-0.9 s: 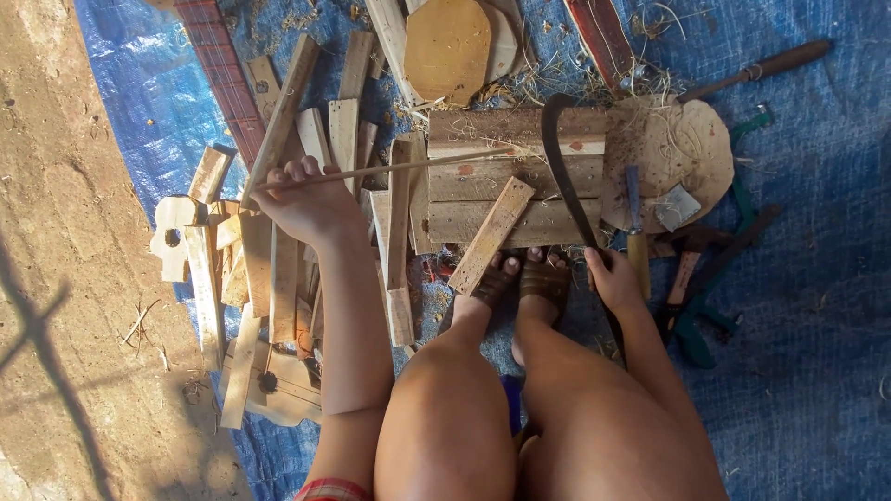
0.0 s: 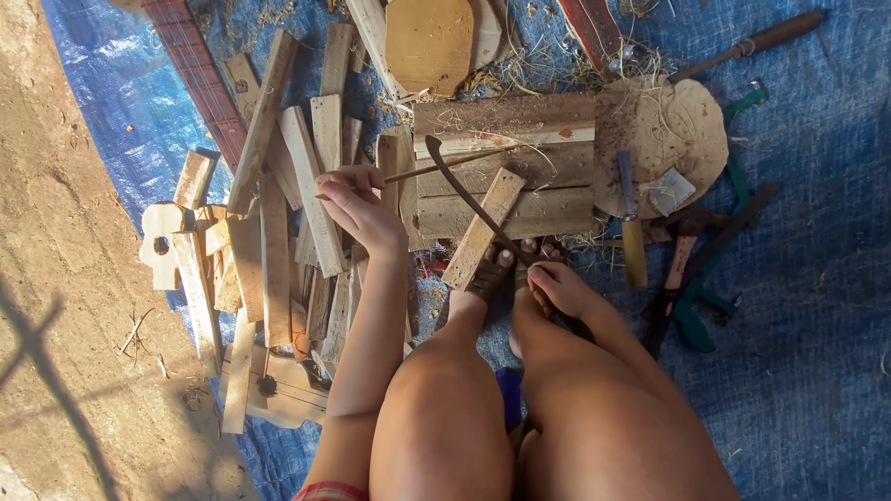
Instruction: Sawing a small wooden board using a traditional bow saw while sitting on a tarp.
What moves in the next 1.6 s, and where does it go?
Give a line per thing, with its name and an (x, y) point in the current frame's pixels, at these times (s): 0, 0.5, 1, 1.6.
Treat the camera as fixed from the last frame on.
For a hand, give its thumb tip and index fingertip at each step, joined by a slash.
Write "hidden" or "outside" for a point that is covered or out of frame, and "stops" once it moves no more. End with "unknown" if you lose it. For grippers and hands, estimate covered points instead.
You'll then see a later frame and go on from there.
thin wooden stick: (415, 173) (415, 177) (390, 197) (341, 208)
curved dark sickle-like knife: (504, 238) (530, 236) stops
left hand: (317, 188)/(352, 193) (295, 192)/(337, 201) (249, 217)/(312, 236) (164, 241)/(239, 260)

